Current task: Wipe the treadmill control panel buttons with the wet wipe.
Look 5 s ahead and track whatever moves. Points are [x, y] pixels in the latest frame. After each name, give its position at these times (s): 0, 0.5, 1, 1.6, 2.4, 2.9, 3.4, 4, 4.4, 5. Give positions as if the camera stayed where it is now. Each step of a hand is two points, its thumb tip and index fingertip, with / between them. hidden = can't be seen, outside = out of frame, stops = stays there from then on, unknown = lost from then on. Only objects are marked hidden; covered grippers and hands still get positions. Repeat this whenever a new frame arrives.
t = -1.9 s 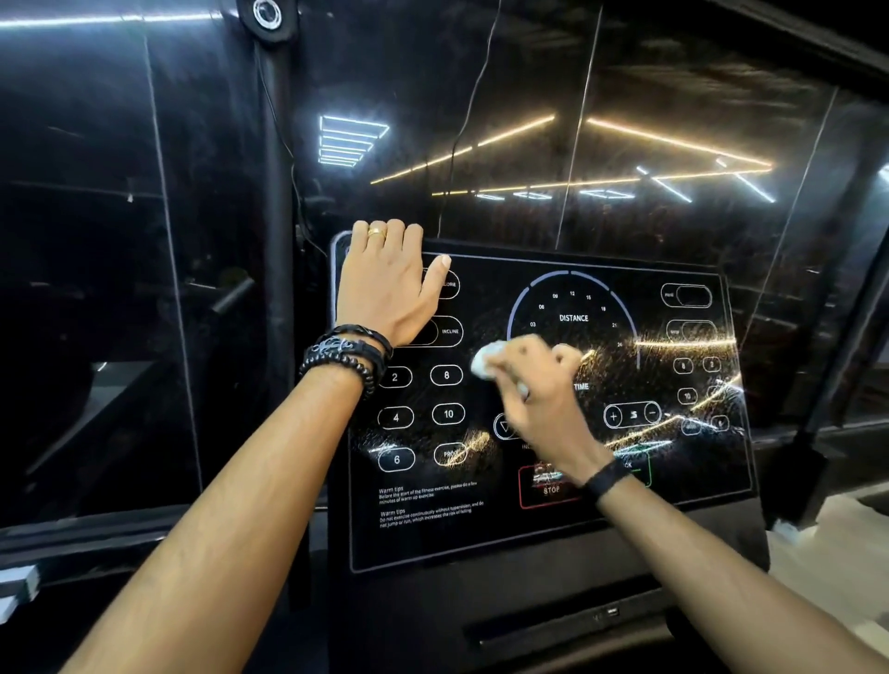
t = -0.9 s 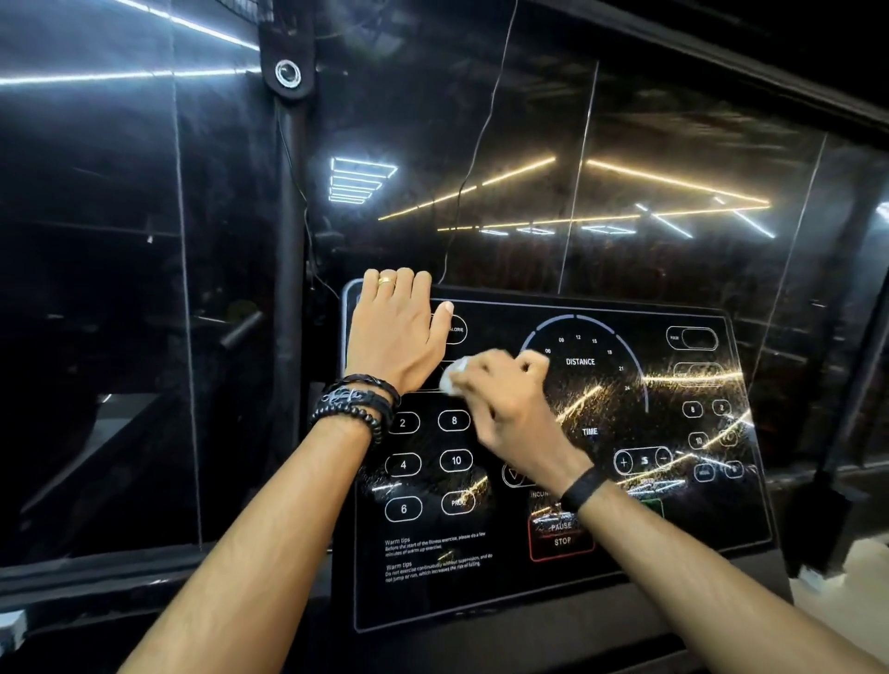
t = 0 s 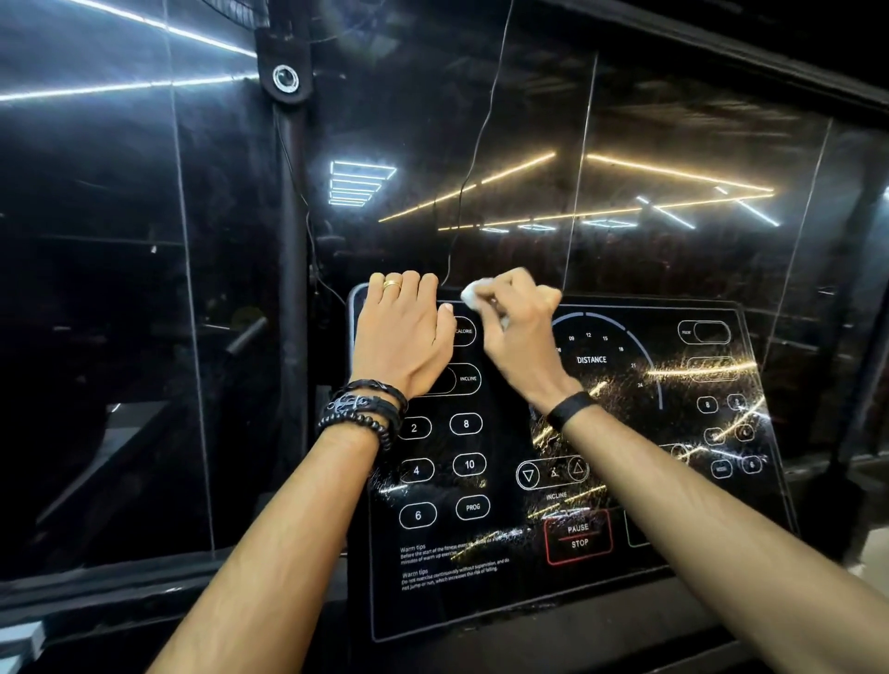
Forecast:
crumpled white wet wipe: [475, 295] [523, 301] [499, 319] [497, 312] [551, 328] [514, 386] [549, 381] [543, 428] [543, 441] [565, 451]
left hand: [439, 304]/[423, 306] [453, 300]/[423, 304] [478, 302]/[441, 307] [483, 297]/[441, 312] [484, 298]/[441, 314] [494, 304]/[438, 316] [502, 310]/[440, 311] [495, 322]/[438, 306] stops
right hand: [476, 312]/[463, 310] [533, 308]/[522, 309] [515, 324]/[504, 327] [512, 319]/[502, 320] [556, 341]/[544, 336] [527, 399]/[510, 397] [567, 393]/[551, 385] [565, 443]/[546, 432] [569, 448]/[554, 439] [571, 477]/[559, 467]

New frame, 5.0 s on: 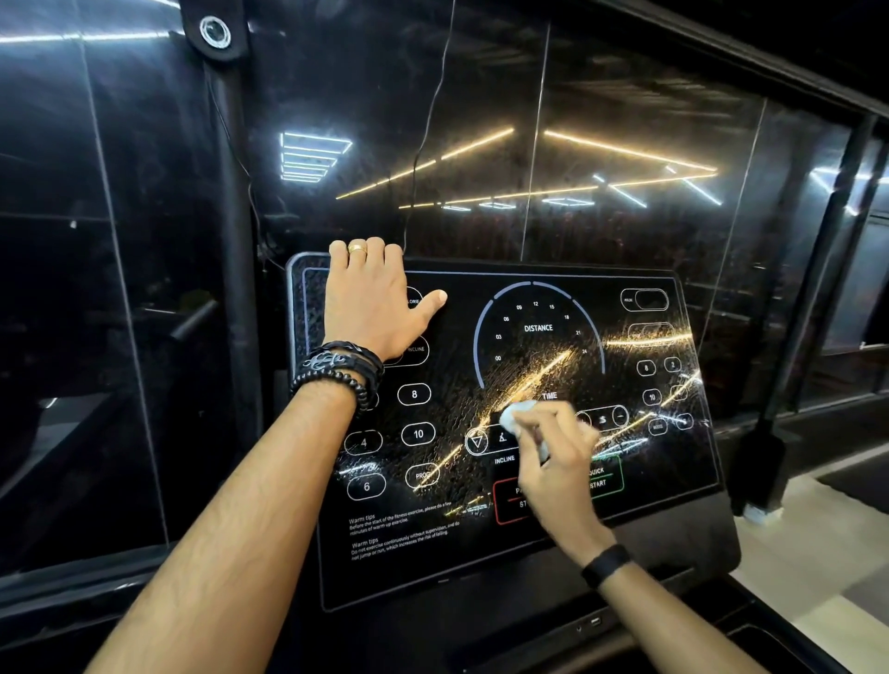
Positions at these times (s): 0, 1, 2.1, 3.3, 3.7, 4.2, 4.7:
crumpled white wet wipe: [514, 417] [560, 451] [612, 480] [525, 447] [530, 406] [554, 341] [524, 312]
left hand: [442, 291]/[386, 275] [440, 288]/[416, 266] [450, 286]/[439, 273] stops
right hand: [521, 441]/[508, 432] [557, 465]/[552, 457] [618, 483]/[615, 477] [543, 455]/[528, 455] [548, 413]/[535, 416] [549, 358]/[538, 354] [538, 321]/[532, 318]

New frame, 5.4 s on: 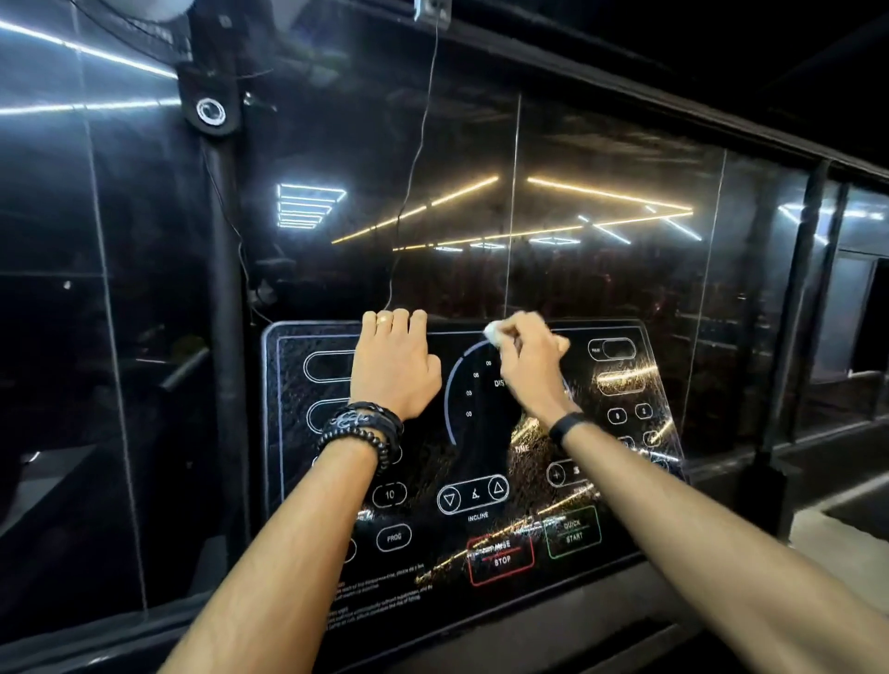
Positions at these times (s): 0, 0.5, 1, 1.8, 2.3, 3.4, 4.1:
crumpled white wet wipe: [495, 332] [472, 349] [549, 326] [550, 376] [528, 451] [580, 472] [593, 504]
left hand: [425, 354]/[412, 331] [434, 354]/[412, 340] [526, 345]/[474, 318] [491, 339]/[467, 330] [499, 343]/[472, 337] [548, 339]/[493, 330] [541, 341]/[492, 338]
right hand: [506, 340]/[495, 337] [488, 357]/[475, 362] [562, 332]/[550, 332] [550, 400]/[540, 399] [548, 454]/[539, 458] [587, 484]/[581, 478] [597, 514]/[596, 505]

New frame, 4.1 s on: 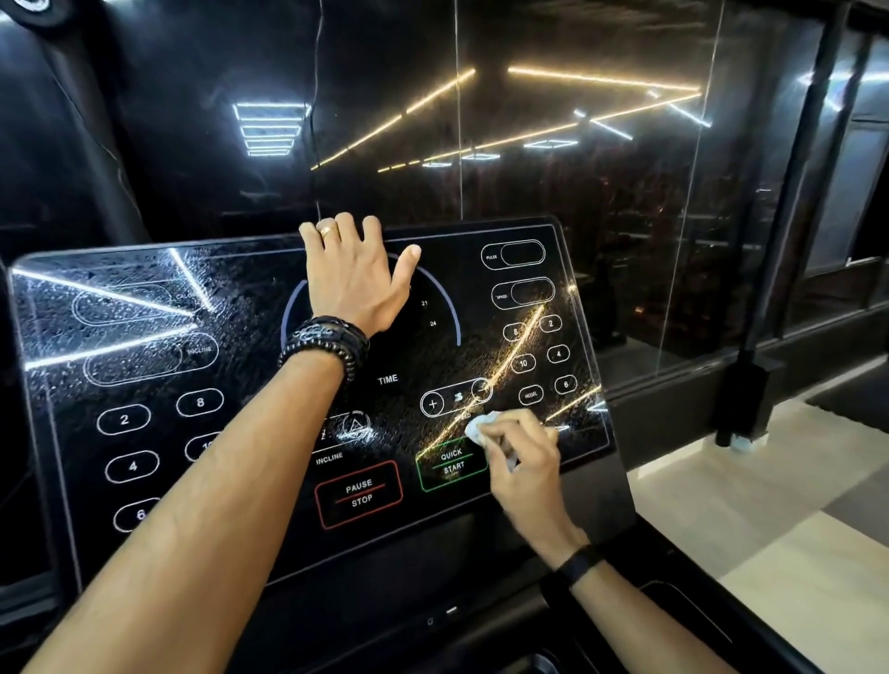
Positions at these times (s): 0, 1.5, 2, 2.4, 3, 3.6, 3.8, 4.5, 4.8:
crumpled white wet wipe: [479, 429] [595, 410] [563, 391] [550, 419] [545, 392] [526, 418] [569, 366] [570, 375] [513, 375]
left hand: [411, 250]/[360, 252] [427, 255]/[363, 254] [428, 254]/[368, 248] [430, 257]/[367, 253] [429, 253]/[368, 253] [426, 254]/[368, 253] [426, 254]/[365, 252] [433, 257]/[366, 250] [434, 259]/[368, 247]
right hand: [487, 438]/[479, 430] [596, 425]/[591, 417] [565, 399]/[561, 397] [557, 427]/[551, 422] [553, 394]/[544, 391] [539, 428]/[524, 426] [576, 373]/[571, 370] [577, 372]/[574, 370] [519, 383]/[513, 384]

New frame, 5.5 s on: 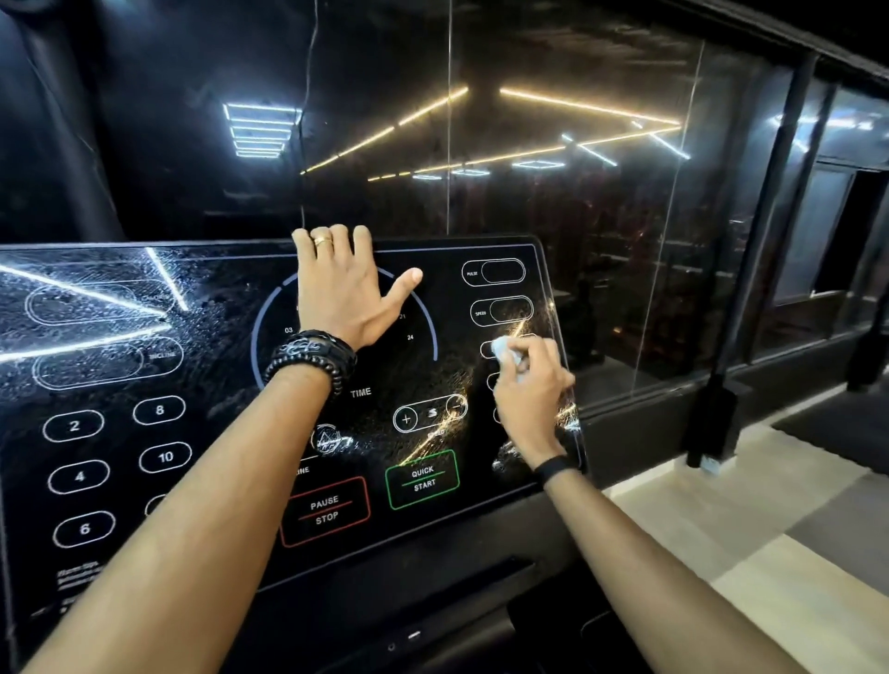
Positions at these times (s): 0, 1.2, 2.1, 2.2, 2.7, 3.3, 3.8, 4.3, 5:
crumpled white wet wipe: [504, 349] [513, 329] [534, 313] [509, 328] [550, 304] [520, 302] [453, 309] [403, 298] [497, 247]
left hand: [413, 271]/[350, 258] [404, 269]/[347, 256] [405, 268]/[348, 257] [405, 267]/[348, 256] [405, 267]/[349, 255] [405, 266]/[349, 257] [381, 267]/[350, 258] [377, 269]/[351, 256] [373, 269]/[351, 255]
right hand: [499, 359]/[492, 355] [523, 346]/[508, 345] [545, 324]/[532, 317] [528, 335]/[514, 335] [558, 315]/[547, 306] [529, 312]/[515, 303] [475, 314]/[456, 310] [427, 315]/[406, 312] [508, 263]/[492, 255]

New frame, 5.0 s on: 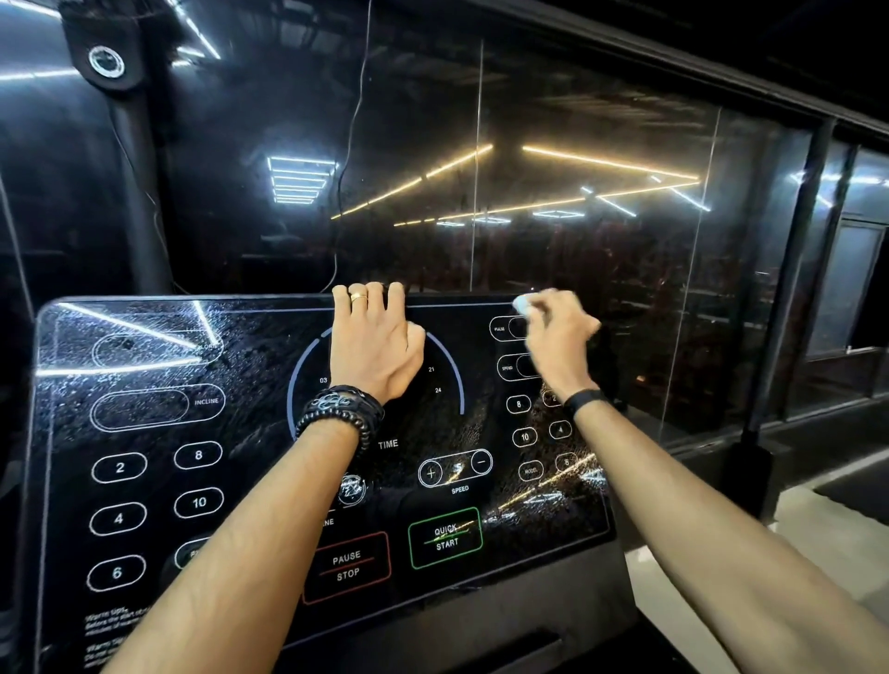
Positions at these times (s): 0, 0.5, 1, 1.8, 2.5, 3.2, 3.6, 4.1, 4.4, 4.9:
crumpled white wet wipe: [524, 304] [536, 354] [537, 305] [558, 311] [574, 414] [590, 491] [592, 536] [538, 588] [586, 583] [610, 576]
left hand: [405, 325]/[384, 309] [404, 326]/[384, 311] [406, 326]/[385, 311] [406, 324]/[384, 308] [406, 322]/[385, 312] [405, 325]/[385, 305] [423, 348]/[396, 306] [402, 560]/[397, 527] outside/[423, 655] outside/[438, 633]
right hand: [534, 320]/[519, 312] [551, 365]/[534, 364] [545, 315]/[533, 311] [566, 325]/[555, 318] [581, 426]/[575, 423] [599, 504]/[592, 496] [596, 549]/[595, 541] [542, 598]/[542, 592] [600, 589]/[597, 581] [615, 585]/[612, 588]

